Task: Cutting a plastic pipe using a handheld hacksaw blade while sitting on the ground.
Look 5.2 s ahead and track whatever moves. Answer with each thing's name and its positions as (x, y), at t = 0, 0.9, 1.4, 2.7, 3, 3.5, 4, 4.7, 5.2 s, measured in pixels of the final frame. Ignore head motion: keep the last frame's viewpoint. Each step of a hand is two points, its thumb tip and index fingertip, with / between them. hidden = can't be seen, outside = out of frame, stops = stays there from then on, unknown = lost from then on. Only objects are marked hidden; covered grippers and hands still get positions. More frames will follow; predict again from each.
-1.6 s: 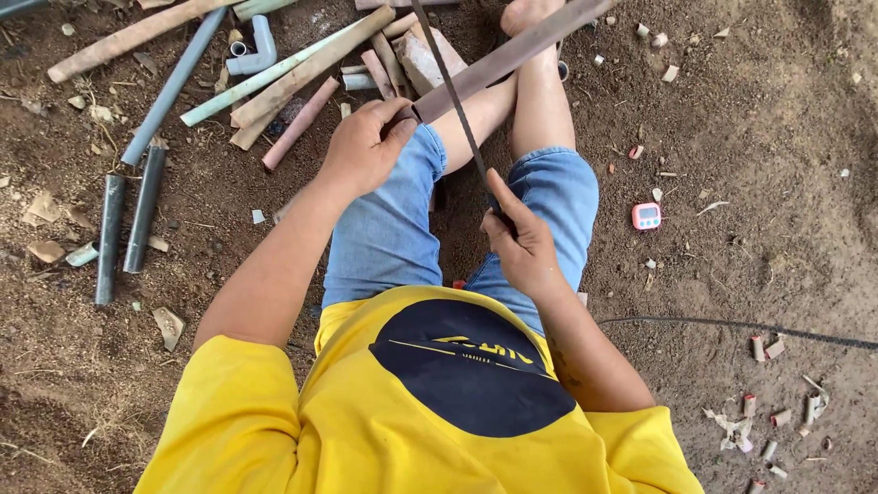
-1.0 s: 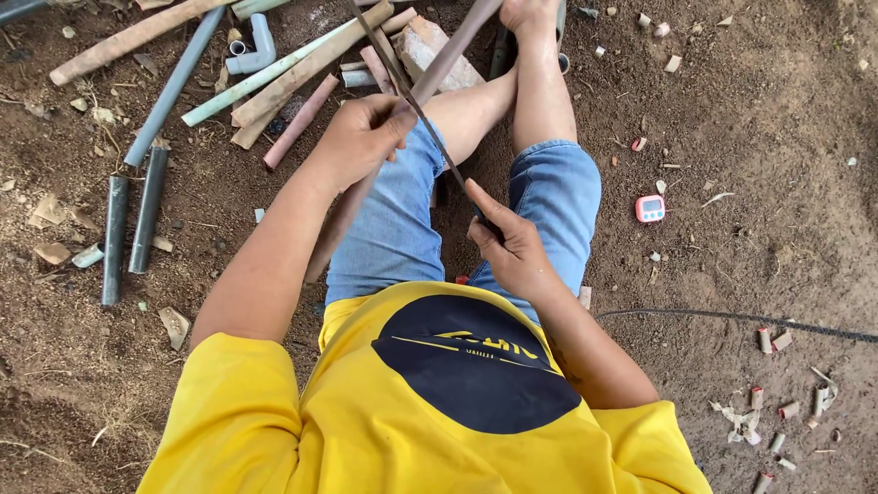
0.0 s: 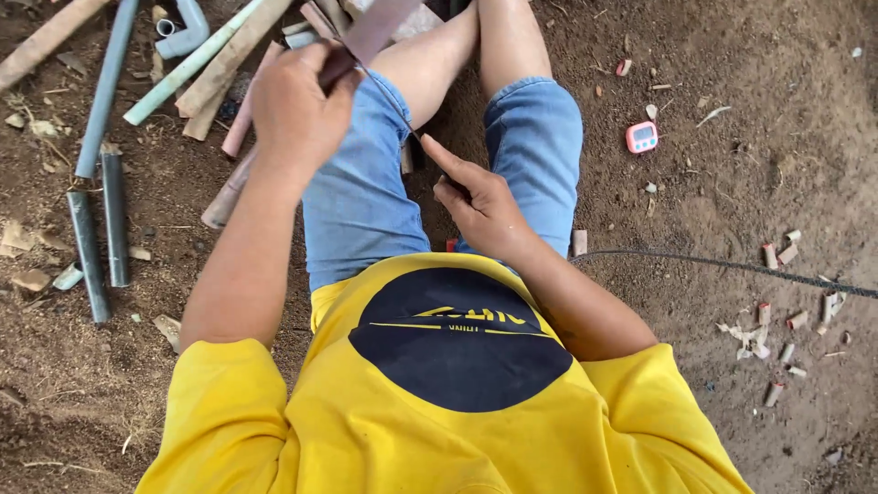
long dusty pink plastic pipe: (354, 52) (383, 81) (347, 55) (380, 62) (380, 66) (355, 45) (362, 63) (378, 76) (374, 84)
dark hacksaw blade with handle: (386, 93) (387, 94) (375, 89) (396, 79) (388, 72) (378, 71) (378, 77) (383, 94) (383, 107)
left hand: (350, 69)/(343, 60) (376, 100)/(366, 99) (349, 70)/(336, 71) (377, 86)/(370, 80) (372, 81)/(367, 76) (352, 63)/(345, 59) (363, 81)/(352, 64) (376, 113)/(365, 96) (364, 100)/(357, 89)
right hand: (444, 195)/(427, 143) (433, 175)/(413, 122) (440, 185)/(417, 130) (438, 150)/(426, 105) (435, 148)/(422, 105) (439, 159)/(425, 115) (437, 163)/(423, 119) (436, 170)/(421, 126) (438, 192)/(421, 146)

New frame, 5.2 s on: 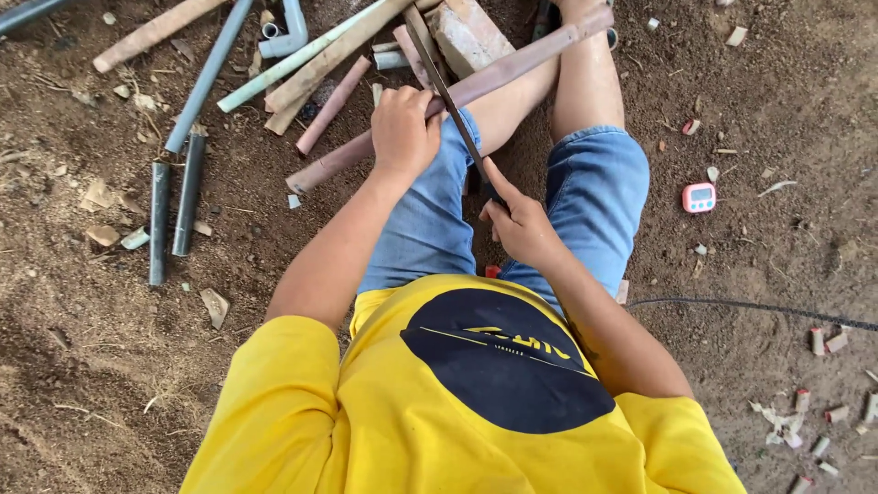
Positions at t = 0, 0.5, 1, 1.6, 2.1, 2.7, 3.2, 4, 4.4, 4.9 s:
long dusty pink plastic pipe: (449, 99) (446, 100) (447, 100) (446, 99) (444, 100) (446, 99) (446, 103) (441, 94) (440, 85) (437, 81)
dark hacksaw blade with handle: (457, 121) (458, 123) (461, 141) (453, 120) (455, 125) (450, 135) (451, 134) (455, 146) (453, 127) (451, 120)
left hand: (437, 112)/(432, 101) (435, 110)/(430, 100) (437, 116)/(428, 104) (434, 113)/(427, 95) (434, 117)/(427, 98) (432, 113)/(425, 105) (433, 117)/(426, 102) (428, 118)/(420, 104) (426, 109)/(420, 91) (425, 103)/(419, 82)
right hand: (493, 208)/(484, 162) (491, 210)/(486, 165) (501, 207)/(492, 183) (496, 195)/(478, 195) (502, 195)/(479, 194) (480, 198)/(469, 190) (478, 199)/(465, 192) (487, 216)/(482, 201) (484, 200)/(477, 189) (487, 196)/(482, 185)

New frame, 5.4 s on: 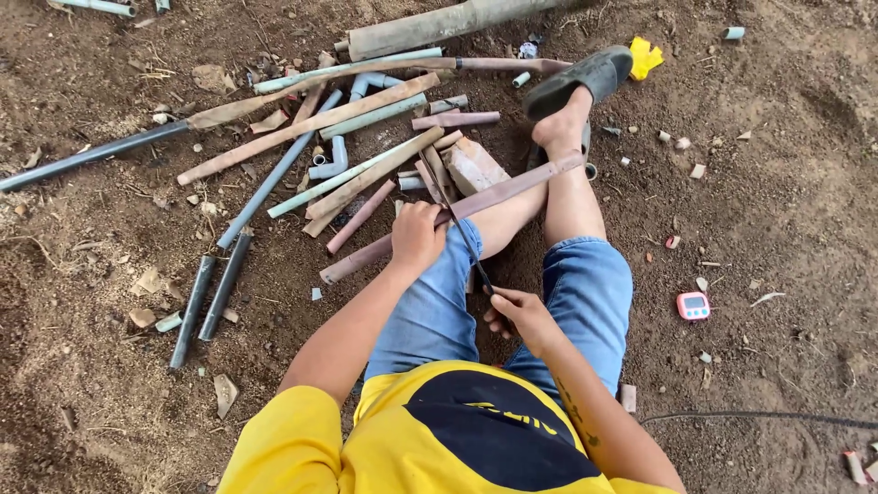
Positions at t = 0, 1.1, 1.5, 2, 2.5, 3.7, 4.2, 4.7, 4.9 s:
dark hacksaw blade with handle: (464, 236) (466, 239) (463, 234) (470, 252) (469, 254) (456, 236) (463, 247) (464, 249) (469, 259)
right hand: (494, 297)/(490, 289) (500, 300)/(492, 296) (499, 302)/(491, 298) (500, 311)/(492, 308) (499, 313)/(491, 310) (481, 291)/(469, 290) (476, 289)/(466, 287) (476, 293)/(467, 292) (491, 315)/(481, 315)

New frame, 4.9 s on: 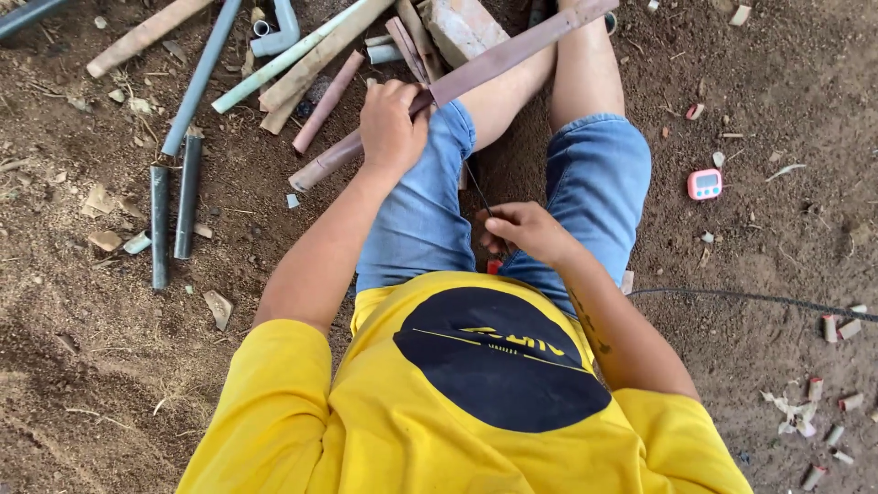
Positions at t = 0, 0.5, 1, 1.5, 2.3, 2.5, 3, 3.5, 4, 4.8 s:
long dusty pink plastic pipe: (442, 91) (441, 87) (437, 73) (438, 67) (440, 58) (437, 52) (435, 53) (430, 55) (427, 63) (429, 48)
dark hacksaw blade with handle: (462, 158) (454, 142) (450, 123) (453, 112) (448, 91) (451, 100) (448, 100) (452, 94) (453, 95) (451, 103)
left hand: (428, 106)/(421, 95) (424, 112)/(420, 96) (425, 95)/(420, 78) (427, 89)/(421, 71) (429, 83)/(423, 61) (426, 78)/(419, 55) (423, 75)/(410, 60) (429, 74)/(417, 66) (429, 75)/(417, 66) (423, 64)/(412, 50)
right hand: (490, 223)/(479, 223) (484, 218)/(473, 214) (482, 198)/(473, 193) (485, 186)/(475, 184) (477, 162)/(467, 155) (488, 180)/(482, 169) (486, 176)/(478, 164) (484, 172)/(477, 160) (480, 165)/(472, 156) (484, 183)/(476, 172)

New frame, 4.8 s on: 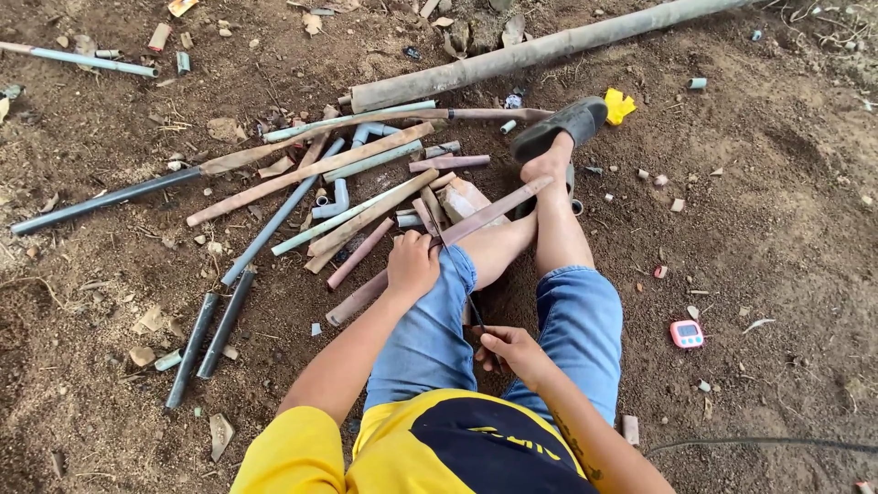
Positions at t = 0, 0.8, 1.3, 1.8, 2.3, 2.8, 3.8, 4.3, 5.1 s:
dark hacksaw blade with handle: (457, 274) (451, 264) (450, 259) (449, 258) (451, 261) (454, 262) (454, 270) (460, 265) (457, 259)
right hand: (484, 335)/(477, 329) (471, 312)/(465, 307) (472, 307)/(464, 302) (470, 307)/(463, 305) (471, 307)/(464, 306) (472, 305)/(467, 303) (478, 325)/(471, 317) (490, 309)/(479, 302) (484, 295)/(474, 281)

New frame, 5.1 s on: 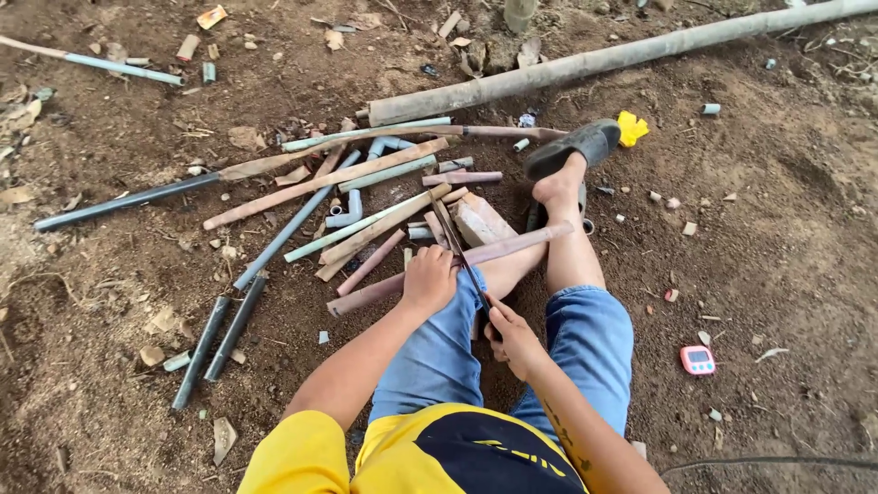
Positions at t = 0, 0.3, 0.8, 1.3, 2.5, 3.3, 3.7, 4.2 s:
dark hacksaw blade with handle: (469, 272) (472, 276) (468, 276) (468, 279) (468, 283) (473, 290) (470, 283) (468, 284)
right hand: (495, 308)/(485, 294) (508, 328)/(495, 313) (504, 326)/(493, 311) (500, 326)/(492, 316) (491, 328)/(478, 331) (500, 342)/(488, 345) (491, 328)/(479, 332) (490, 330)/(478, 333)

